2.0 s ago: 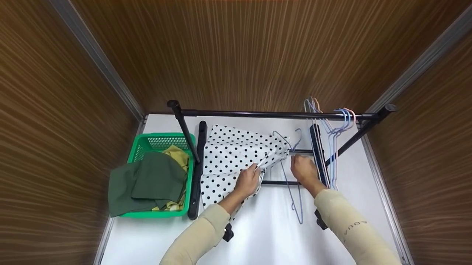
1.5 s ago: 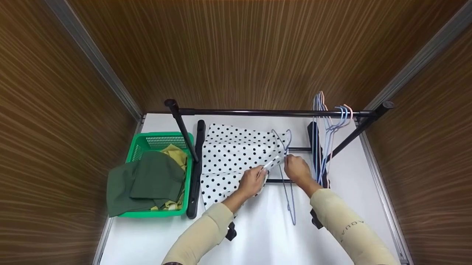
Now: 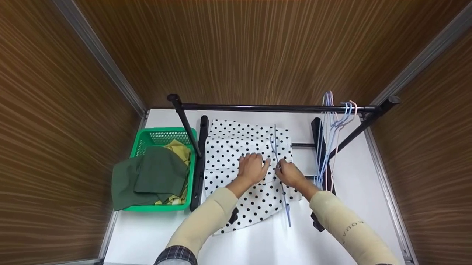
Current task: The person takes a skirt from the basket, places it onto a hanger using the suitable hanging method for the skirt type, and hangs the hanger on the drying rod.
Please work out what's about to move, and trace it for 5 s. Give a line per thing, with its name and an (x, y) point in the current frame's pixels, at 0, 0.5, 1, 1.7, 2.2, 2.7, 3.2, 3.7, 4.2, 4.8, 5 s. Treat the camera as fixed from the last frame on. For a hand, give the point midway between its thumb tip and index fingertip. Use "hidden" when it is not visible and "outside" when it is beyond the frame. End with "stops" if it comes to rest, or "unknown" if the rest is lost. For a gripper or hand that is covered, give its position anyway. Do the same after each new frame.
blue wire hanger: (280, 173) (277, 173) (269, 174) (271, 176) (270, 175) (260, 173) stops
white polka-dot skirt: (246, 171) (246, 171) (246, 171) (246, 171) (246, 172) (247, 173) (249, 174) (252, 176) stops
left hand: (268, 159) (273, 154) (269, 161) (270, 164) (268, 163) (260, 159) (257, 162) stops
right hand: (281, 167) (278, 171) (298, 174) (291, 167) (289, 166) (289, 166) (294, 168) (297, 171) (302, 174) (307, 180) (306, 180)

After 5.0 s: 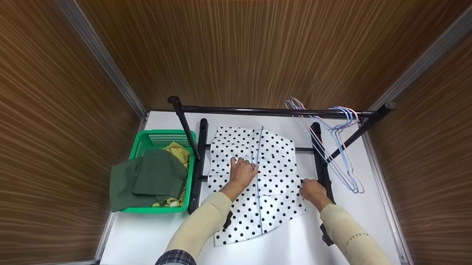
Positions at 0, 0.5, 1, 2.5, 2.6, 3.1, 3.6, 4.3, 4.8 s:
blue wire hanger: (258, 178) (258, 178) (259, 179) (265, 179) (266, 179) (268, 178) (269, 171) (274, 168) (276, 164)
white polka-dot skirt: (255, 183) (254, 183) (254, 183) (253, 184) (253, 185) (254, 185) (253, 179) (255, 179) (259, 172)
left hand: (258, 167) (259, 166) (259, 167) (256, 166) (253, 166) (213, 174) (189, 192) (189, 202) (189, 203)
right hand: (308, 187) (287, 190) (265, 190) (268, 181) (269, 181) (270, 178) (272, 169) (276, 161) (279, 157)

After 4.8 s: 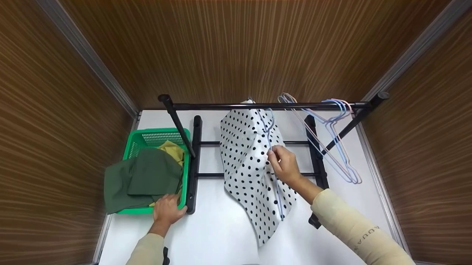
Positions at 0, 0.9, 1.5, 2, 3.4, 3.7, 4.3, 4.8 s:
blue wire hanger: (272, 158) (291, 148) (300, 144) (315, 140) (325, 142) stops
white polka-dot skirt: (255, 168) (272, 161) (278, 152) (291, 149) (297, 154) stops
left hand: (186, 202) (186, 202) (186, 200) (187, 199) (187, 198) (187, 198) (187, 198) (157, 189)
right hand: (275, 151) (295, 138) (307, 139) (319, 137) (344, 105) (337, 99) stops

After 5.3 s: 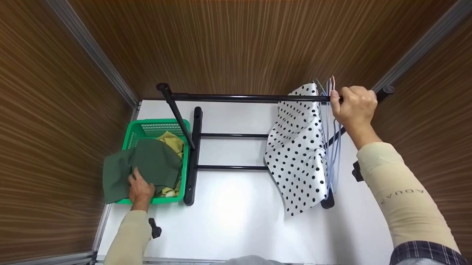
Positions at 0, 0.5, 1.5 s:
left hand: (147, 174) (144, 171) (163, 146)

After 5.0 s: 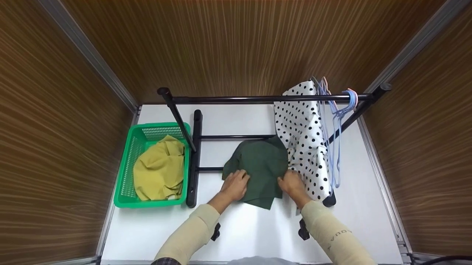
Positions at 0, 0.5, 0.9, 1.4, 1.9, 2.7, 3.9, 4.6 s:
dark green skirt: (257, 170) (256, 172) (254, 173) (252, 172) (246, 176) (250, 167) (250, 178) (247, 179)
left hand: (252, 178) (248, 195) (246, 195) (258, 177) (261, 160) (262, 140) (253, 152) (249, 154)
right hand: (288, 174) (287, 179) (280, 194) (275, 174) (263, 171) (268, 142) (270, 154) (269, 158)

